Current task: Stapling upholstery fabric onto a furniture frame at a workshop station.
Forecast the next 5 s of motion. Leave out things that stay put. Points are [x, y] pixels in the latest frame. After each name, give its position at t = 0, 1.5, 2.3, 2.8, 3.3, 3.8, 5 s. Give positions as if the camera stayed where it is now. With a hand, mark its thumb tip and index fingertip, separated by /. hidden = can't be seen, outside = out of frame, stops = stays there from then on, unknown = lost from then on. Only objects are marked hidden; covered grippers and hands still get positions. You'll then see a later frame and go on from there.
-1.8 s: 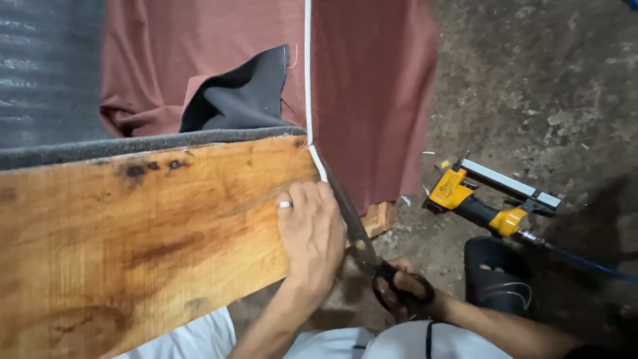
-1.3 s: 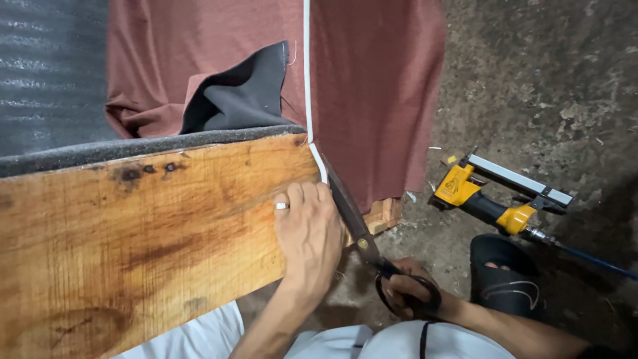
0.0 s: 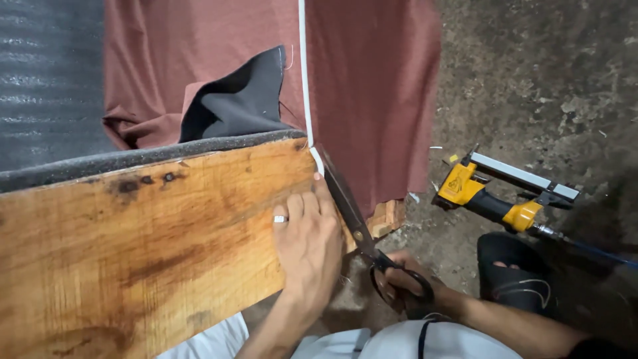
black tailor's scissors: [361, 237] [355, 155] [381, 152] [376, 152] [379, 154] [381, 170] [243, 15]
reddish-brown upholstery cover with white piping: [289, 70] [308, 50] [324, 55] [315, 51] [310, 51] outside outside
left hand: [327, 215]/[314, 174] [392, 157]/[391, 155] [402, 135]/[404, 132] [403, 147]/[403, 139] [397, 146]/[398, 144] [395, 194]/[387, 164] unknown
right hand: [389, 275]/[395, 293] [359, 241]/[364, 220] [369, 224]/[367, 203] [370, 220]/[367, 196] [364, 216]/[359, 195] [397, 186]/[395, 168] [479, 169]/[494, 149]

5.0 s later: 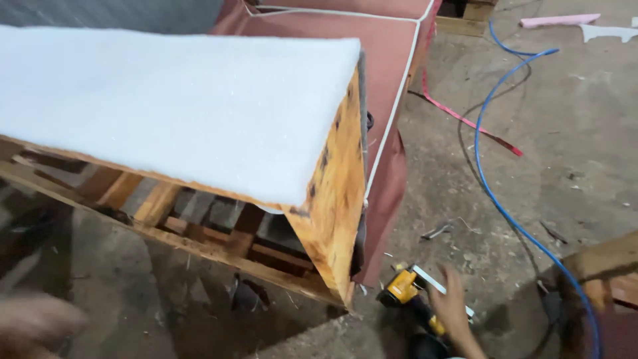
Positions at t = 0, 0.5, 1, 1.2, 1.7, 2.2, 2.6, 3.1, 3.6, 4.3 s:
yellow pneumatic staple gun with blue hose: [421, 299] [421, 299] [421, 282] [447, 255] [430, 40] [331, 25] [336, 43] stops
reddish-brown upholstery cover with white piping: [384, 80] [384, 80] [384, 80] [384, 80] [384, 80] [384, 80] [276, 111] [285, 111] [283, 99] [274, 73]
right hand: [432, 277]/[442, 267] [431, 341]/[437, 309] [424, 308]/[430, 306] [443, 303]/[446, 312] [471, 108]/[473, 107] [335, 45]/[340, 37] [237, 127]/[247, 133] [250, 149]/[249, 157] [251, 128]/[278, 144] [291, 111]/[303, 111]

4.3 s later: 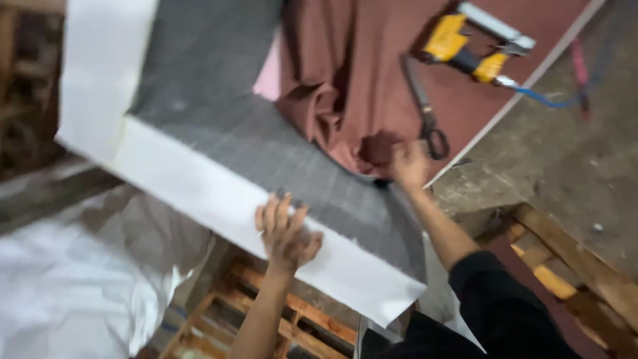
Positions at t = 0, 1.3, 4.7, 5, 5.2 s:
black tailor's scissors: [425, 110] hidden [374, 333] [356, 331] [334, 327]
reddish-brown upholstery cover with white piping: [389, 65] [385, 59] [400, 96] [399, 110] [401, 107]
foam-padded wooden corner sofa frame: [279, 135] [287, 137] [286, 135] [292, 155] [292, 152]
left hand: [315, 225]/[300, 204] [253, 230]/[271, 220] [190, 235]/[226, 233] [201, 255]/[238, 255] [209, 248]/[236, 251]
right hand: [393, 146]/[403, 138] [417, 301]/[396, 291] [378, 315]/[370, 310] unknown

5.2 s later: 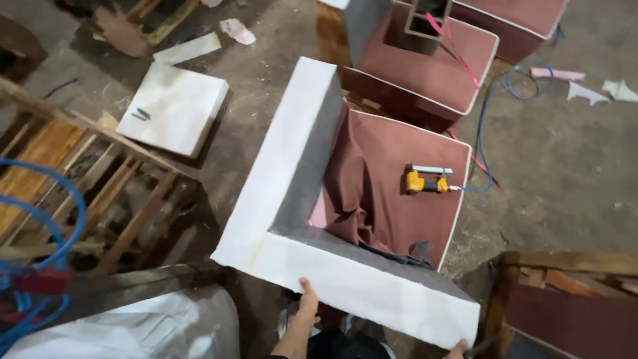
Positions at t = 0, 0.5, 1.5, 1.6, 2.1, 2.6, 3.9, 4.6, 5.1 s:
black tailor's scissors: [416, 326] [380, 308] [292, 242] [293, 242] [299, 247] [361, 171] [398, 157] [393, 166] [395, 163]
yellow pneumatic staple gun with blue hose: [428, 181] [428, 181] [428, 181] [428, 181] [428, 181] [428, 181] [428, 181] [428, 181] [427, 197]
reddish-brown upholstery cover with white piping: [394, 184] [397, 190] [397, 190] [397, 190] [397, 190] [397, 190] [389, 168] [413, 175] [415, 173]
foam-padded wooden corner sofa frame: [339, 214] [331, 193] stops
left hand: [301, 277]/[312, 295] [247, 276]/[243, 286] [193, 168]/[189, 174] [191, 158]/[189, 165] [206, 115]/[207, 120] [292, 71]/[291, 72] [365, 108]/[358, 109] [395, 106]/[395, 109] [462, 151]/[464, 153]

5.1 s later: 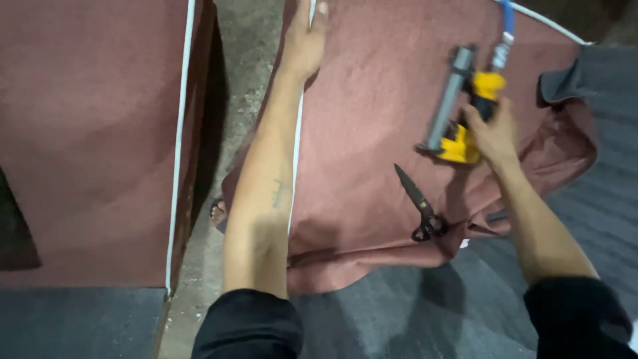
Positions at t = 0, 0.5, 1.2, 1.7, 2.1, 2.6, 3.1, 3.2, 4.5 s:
black tailor's scissors: [423, 205] [423, 205] [423, 205] [423, 205] [423, 205] [459, 127] [419, 92] [419, 92] [417, 135]
yellow pneumatic staple gun with blue hose: [469, 110] [509, 157] stops
reddish-brown upholstery cover with white piping: [394, 125] [382, 129] [383, 112] [395, 125] [402, 123] [389, 143] [389, 155] [383, 157] [370, 185]
left hand: [324, 1]/outside [318, 31]/outside [370, 142]/[359, 102] [373, 165]/[370, 129] [374, 170]/[377, 142] [372, 239]/[385, 218] [373, 300]/[371, 255] [376, 303]/[372, 256] [284, 266]/[285, 276]
right hand: [469, 109]/[496, 98] [392, 45]/outside [368, 55]/[404, 5] [402, 85]/[438, 46] [426, 181]/[438, 160] [443, 145]/[462, 126] [443, 210]/[478, 214] [463, 206]/[492, 225] [413, 142]/[419, 129]

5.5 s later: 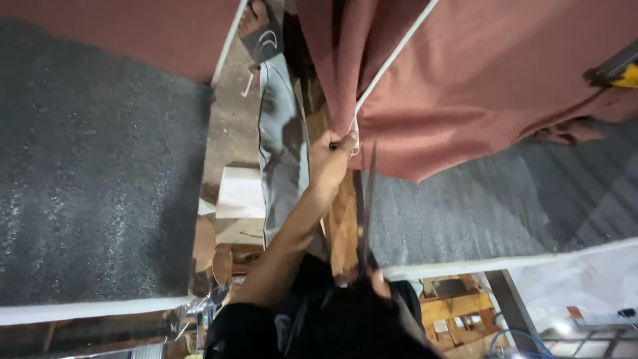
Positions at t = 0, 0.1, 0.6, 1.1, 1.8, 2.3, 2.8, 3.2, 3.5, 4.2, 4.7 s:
black tailor's scissors: [364, 231] [362, 221] [354, 212] [350, 214] [358, 208] [351, 203] [346, 195] [349, 202] [348, 204] [354, 205] [346, 205]
reddish-brown upholstery cover with white piping: [459, 70] [455, 70] [449, 68] [446, 65] [448, 65] [442, 68] [441, 69] [437, 69] [446, 71] [459, 64] [450, 68]
left hand: [355, 136]/[350, 149] [352, 138]/[348, 151] [344, 143]/[339, 156] [350, 144]/[344, 153] [347, 145]/[347, 147] [342, 145]/[338, 145] [346, 146]/[342, 149] [342, 131]/[346, 140] [364, 87]/[369, 99] [360, 87]/[358, 83] [353, 108]/[347, 107]
right hand: [379, 272]/[355, 281] [374, 256]/[350, 267] [370, 241]/[352, 258] [354, 249]/[349, 275] [364, 248]/[350, 263] [358, 241]/[347, 257] [352, 229]/[340, 248] [346, 242]/[349, 262] [342, 245]/[332, 252] [345, 246]/[347, 259] [332, 246]/[336, 262]

